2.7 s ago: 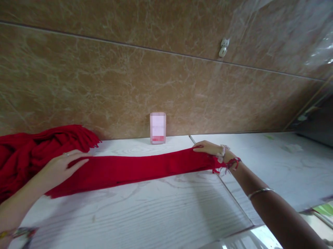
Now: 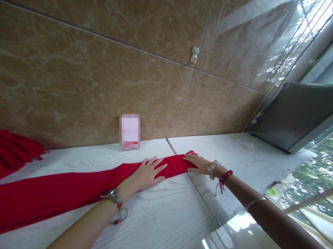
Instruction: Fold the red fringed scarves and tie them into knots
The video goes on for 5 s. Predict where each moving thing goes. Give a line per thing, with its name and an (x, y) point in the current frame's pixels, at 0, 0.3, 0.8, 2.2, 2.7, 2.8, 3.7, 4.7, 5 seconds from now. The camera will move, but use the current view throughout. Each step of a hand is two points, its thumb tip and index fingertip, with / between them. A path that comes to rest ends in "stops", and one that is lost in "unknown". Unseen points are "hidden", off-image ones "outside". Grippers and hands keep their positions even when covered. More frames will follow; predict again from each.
red fringed scarf folded into a strip: (122, 175) (119, 176) (120, 177) (118, 177) (118, 177) (118, 177) (116, 177) (114, 180) (138, 178)
left hand: (165, 177)/(168, 166) (157, 186)/(163, 173) (155, 189)/(162, 176) unknown
right hand: (188, 168)/(182, 159) (208, 164)/(199, 161) (193, 165)/(190, 167) (204, 171)/(199, 173) (207, 166)/(202, 168) (194, 163)/(188, 163) (196, 164)/(190, 159) (175, 169)/(170, 160) (177, 170)/(172, 162)

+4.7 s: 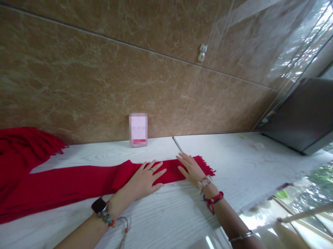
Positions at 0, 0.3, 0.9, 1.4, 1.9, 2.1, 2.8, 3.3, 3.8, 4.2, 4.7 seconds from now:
red fringed scarf folded into a strip: (125, 174) (146, 173) (146, 173) (146, 173) (144, 173) (143, 174) (141, 177) (121, 179) stops
left hand: (162, 185)/(167, 171) (162, 183)/(164, 169) (137, 188)/(140, 170) (131, 184)/(142, 174) (108, 188)/(137, 177) (106, 190)/(136, 179) (105, 195)/(136, 186) (157, 185)/(161, 173) (155, 186)/(161, 175) stops
right hand: (181, 166)/(176, 157) (183, 168)/(178, 159) (175, 165)/(170, 155) (166, 180)/(154, 171) (178, 174)/(160, 172) (179, 175)/(162, 174) (178, 178)/(165, 180) (166, 174)/(162, 164) (190, 172)/(183, 163) (177, 170)/(173, 161) (190, 160)/(188, 151)

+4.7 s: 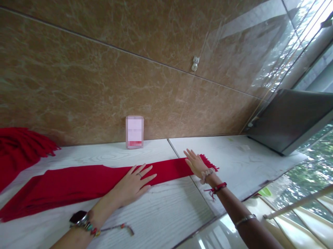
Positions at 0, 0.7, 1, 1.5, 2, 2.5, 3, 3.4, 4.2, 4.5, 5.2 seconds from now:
left hand: (151, 187)/(157, 176) (150, 188)/(155, 175) (145, 188)/(149, 174) (143, 188)/(147, 172) (142, 188)/(140, 168) unknown
right hand: (184, 160)/(182, 152) (165, 170)/(160, 162) (166, 168)/(162, 161) (168, 168)/(163, 160) (148, 176)/(147, 164) (177, 165)/(173, 158) (187, 159)/(185, 153) (145, 175)/(142, 165) (156, 165)/(154, 155) (136, 173)/(134, 160) (138, 171)/(135, 161)

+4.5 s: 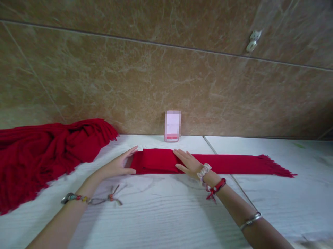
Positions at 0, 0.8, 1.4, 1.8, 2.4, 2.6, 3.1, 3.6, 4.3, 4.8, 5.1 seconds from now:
red fringed scarf folded into a strip: (180, 162) (174, 162) (172, 163) (176, 162) (172, 163) (170, 164) (170, 164) (170, 164) (168, 163) (171, 164) (171, 164)
left hand: (136, 168)/(137, 147) (117, 154)/(117, 144) (77, 153)/(81, 144) (98, 162)/(98, 156) unknown
right hand: (176, 165)/(173, 152) (176, 163)/(173, 153) (193, 164)/(187, 156) (208, 162)/(201, 155) (175, 174)/(169, 158) (175, 176)/(170, 158) (175, 175)/(170, 158) (175, 174)/(170, 158) (175, 173)/(167, 161) (177, 172)/(167, 165) (174, 175)/(166, 165)

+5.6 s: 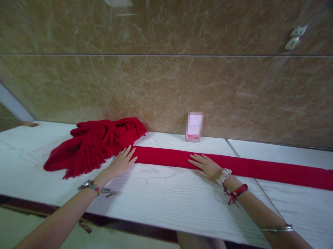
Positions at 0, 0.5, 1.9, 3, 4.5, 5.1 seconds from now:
red fringed scarf folded into a strip: (190, 160) (190, 160) (190, 160) (190, 160) (190, 160) (198, 169)
left hand: (134, 159)/(134, 150) (152, 156)/(151, 147) (169, 164)/(177, 159) (160, 157)/(164, 151) (158, 174)/(168, 162) (187, 172)/(192, 173)
right hand: (194, 171)/(187, 161) (193, 172)/(187, 161) (203, 169)/(191, 163) (211, 161)/(210, 153) (290, 175)/(281, 167) (230, 179)/(219, 175)

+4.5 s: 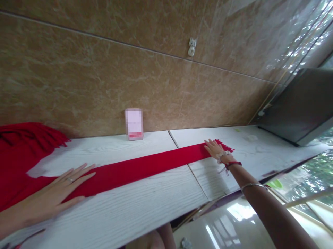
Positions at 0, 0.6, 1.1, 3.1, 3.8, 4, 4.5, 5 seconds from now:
left hand: (83, 194)/(96, 174) (122, 176)/(130, 174) (117, 180)/(122, 182) (178, 167)/(183, 163) (88, 182)/(98, 170) (83, 180)/(92, 167) (65, 195)/(79, 176) (72, 195)/(81, 189)
right hand: (203, 148)/(200, 144) (165, 167)/(158, 166) (170, 165)/(161, 164) unknown

